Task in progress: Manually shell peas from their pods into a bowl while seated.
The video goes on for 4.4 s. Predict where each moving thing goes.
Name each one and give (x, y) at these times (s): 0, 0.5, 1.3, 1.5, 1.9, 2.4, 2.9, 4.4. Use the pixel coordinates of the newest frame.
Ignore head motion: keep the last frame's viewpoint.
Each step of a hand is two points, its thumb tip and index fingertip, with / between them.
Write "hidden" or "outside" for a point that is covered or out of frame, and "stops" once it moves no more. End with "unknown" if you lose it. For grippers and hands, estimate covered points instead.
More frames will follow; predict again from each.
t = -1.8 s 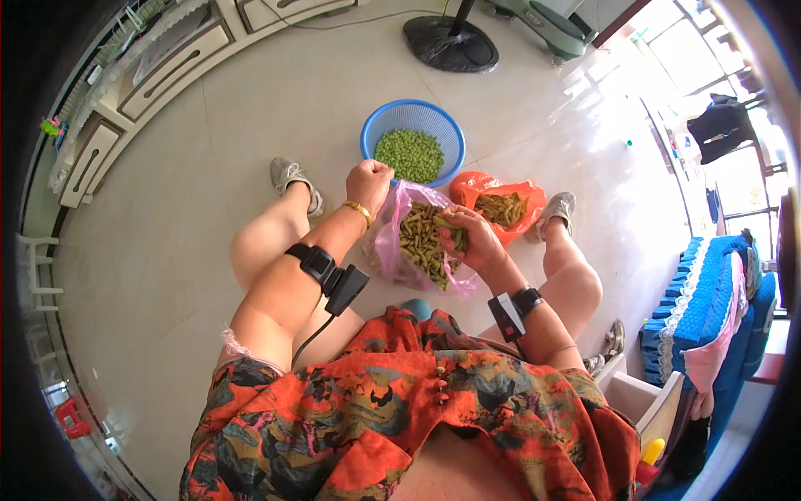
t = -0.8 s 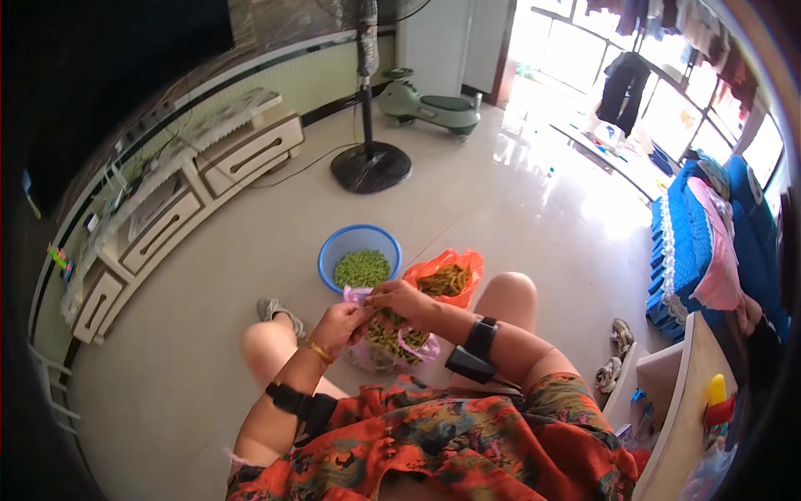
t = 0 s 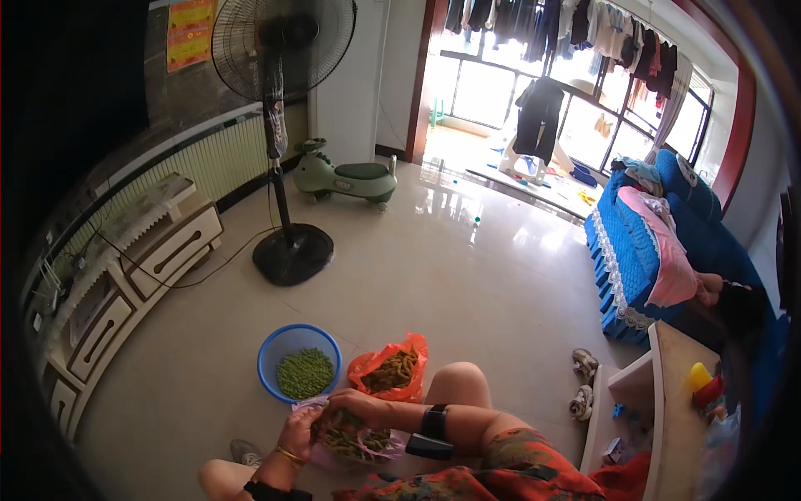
handful of green pea pods: hidden hidden hidden (362, 413) (362, 416) (365, 410) (370, 413) (378, 421)
green pea pod: hidden hidden hidden (339, 399) (334, 403) (339, 401) (342, 403) (354, 413)
left hand: (318, 408)/(323, 412) (320, 403)/(325, 415) (338, 407)/(345, 413) (341, 400)/(338, 410) (324, 398)/(337, 410) (332, 397)/(338, 410) (340, 402)/(343, 413) (351, 408)/(356, 420)
right hand: (335, 419)/(331, 418) (333, 402)/(328, 411) (346, 413)/(339, 416) (346, 407)/(343, 410) (340, 405)/(341, 411) (343, 397)/(343, 401) (352, 405)/(351, 413) (358, 412)/(362, 421)

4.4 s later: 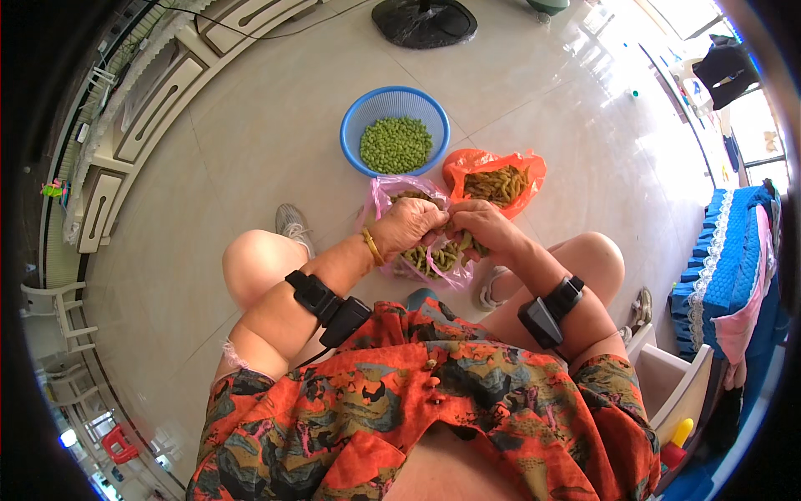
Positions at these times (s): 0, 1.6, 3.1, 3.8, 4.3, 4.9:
handful of green pea pods: (471, 243) (501, 220) (471, 227) stops
green pea pod: (447, 219) (489, 186) hidden hidden hidden hidden
left hand: (448, 213)/(445, 230) (467, 225)/(467, 228) (437, 190)/(435, 210) (440, 202)/(437, 221) (442, 194)/(439, 215) (434, 186)/(439, 212)
right hand: (453, 220)/(451, 234) (494, 184)/(482, 182) (455, 203)/(448, 207) (454, 209)/(447, 216) stops

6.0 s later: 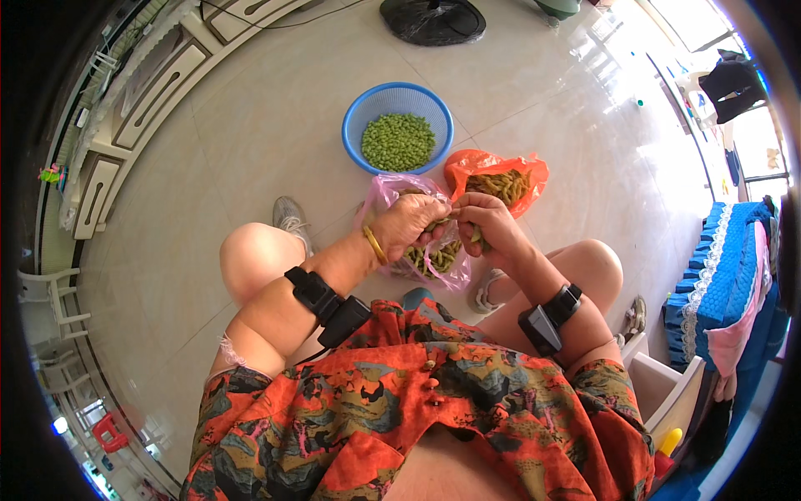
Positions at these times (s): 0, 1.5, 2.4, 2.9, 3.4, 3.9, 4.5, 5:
handful of green pea pods: (478, 235) (480, 218) (472, 233) (469, 230) (475, 231) stops
green pea pod: (442, 219) (448, 198) (451, 204) (446, 204) (434, 199) (445, 203) (448, 207) (452, 209)
left hand: (448, 205)/(451, 218) (441, 198)/(441, 214) (439, 203)/(441, 216) (442, 196)/(440, 220) (433, 186)/(437, 201) (434, 194)/(440, 207) (438, 197)/(444, 206) (452, 206)/(449, 216)
right hand: (460, 211)/(456, 214) (471, 181)/(462, 198) (459, 206)/(449, 211) (455, 201)/(453, 211) (457, 201)/(449, 209) (462, 200)/(457, 209) (463, 207)/(455, 212) (463, 206)/(461, 218)

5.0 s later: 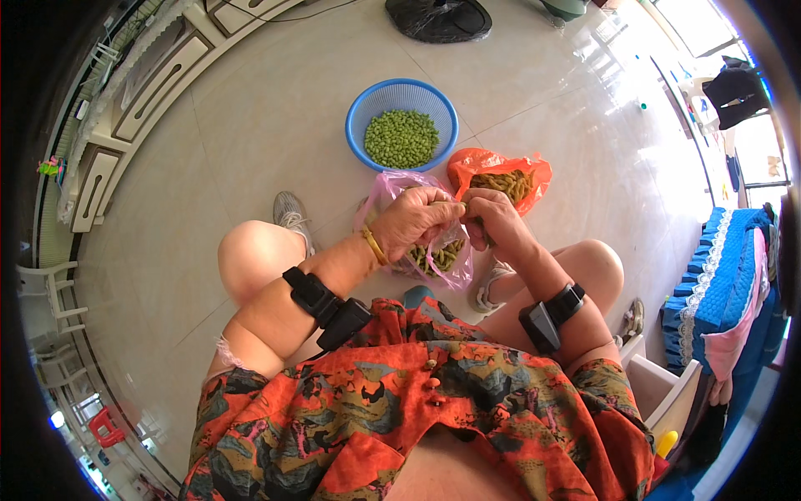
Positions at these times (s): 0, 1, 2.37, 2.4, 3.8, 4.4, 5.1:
handful of green pea pods: (482, 230) (487, 243) (493, 227) (496, 226) (456, 207) (459, 208) (470, 213)
green pea pod: (457, 208) (457, 229) (471, 199) (478, 195) hidden hidden hidden
left hand: (457, 205)/(454, 215) (456, 226)/(456, 236) (450, 204)/(451, 212) (447, 203)/(449, 210) (454, 207)/(441, 201) (445, 203)/(446, 202) (437, 189)/(433, 204)
right hand: (468, 205)/(466, 217) (472, 225)/(469, 232) (482, 194)/(482, 206) (487, 192)/(486, 203) (452, 177)/(441, 183) (456, 175)/(448, 184) (463, 185)/(456, 194)

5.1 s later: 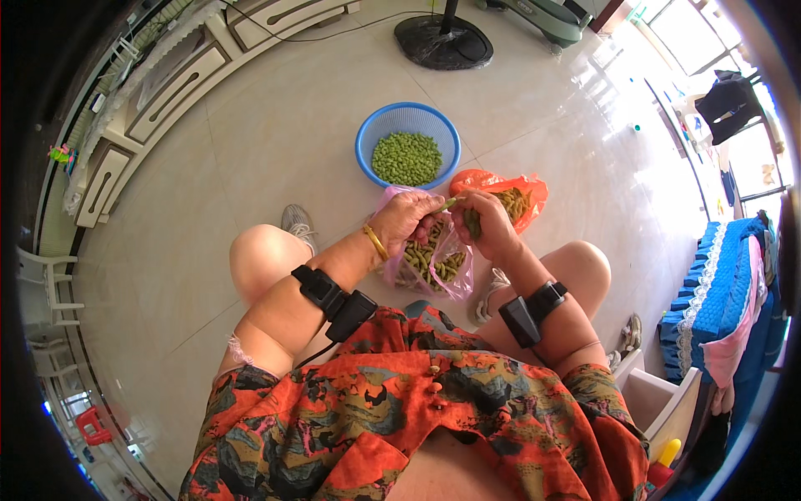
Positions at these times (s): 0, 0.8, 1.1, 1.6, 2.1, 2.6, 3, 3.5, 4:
handful of green pea pods: (472, 223) (473, 230) (471, 232) (470, 238) (469, 240) (476, 238) (484, 249) (519, 233) (474, 244)
green pea pod: (447, 204) (448, 212) (449, 213) (449, 222) (444, 226) (451, 220) (459, 232) (521, 202) hidden
left hand: (442, 199)/(439, 214) (443, 203)/(442, 217) (446, 201)/(448, 217) (455, 208)/(451, 224) (444, 219)/(445, 226) (448, 224)/(449, 230) (454, 239)/(461, 240) (459, 235)/(462, 234) (466, 233)/(467, 223)
right hand: (466, 197)/(459, 205) (463, 211)/(454, 219) (462, 213)/(457, 222) (461, 222)/(456, 231) (455, 228)/(455, 240) (464, 218)/(463, 229) (471, 227)/(469, 239) (521, 205)/(511, 208) (468, 202)/(450, 221)

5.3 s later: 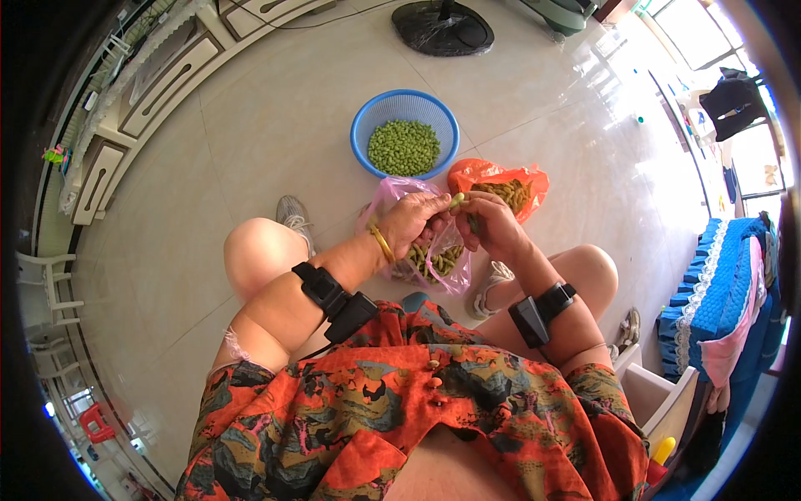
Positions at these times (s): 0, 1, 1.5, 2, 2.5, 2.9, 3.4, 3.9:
left hand: (449, 196)/(449, 215) (452, 201)/(453, 223) (460, 209)/(455, 218) (451, 197)/(456, 217) (462, 206)/(449, 224) (458, 206)/(456, 222) (448, 203)/(453, 215) (451, 206)/(454, 217)
right hand: (466, 198)/(457, 211) (464, 210)/(456, 217) (464, 211)/(463, 221) (466, 203)/(462, 213) (462, 206)/(465, 214) (469, 207)/(470, 212) (476, 198)/(473, 201) (466, 200)/(464, 206)

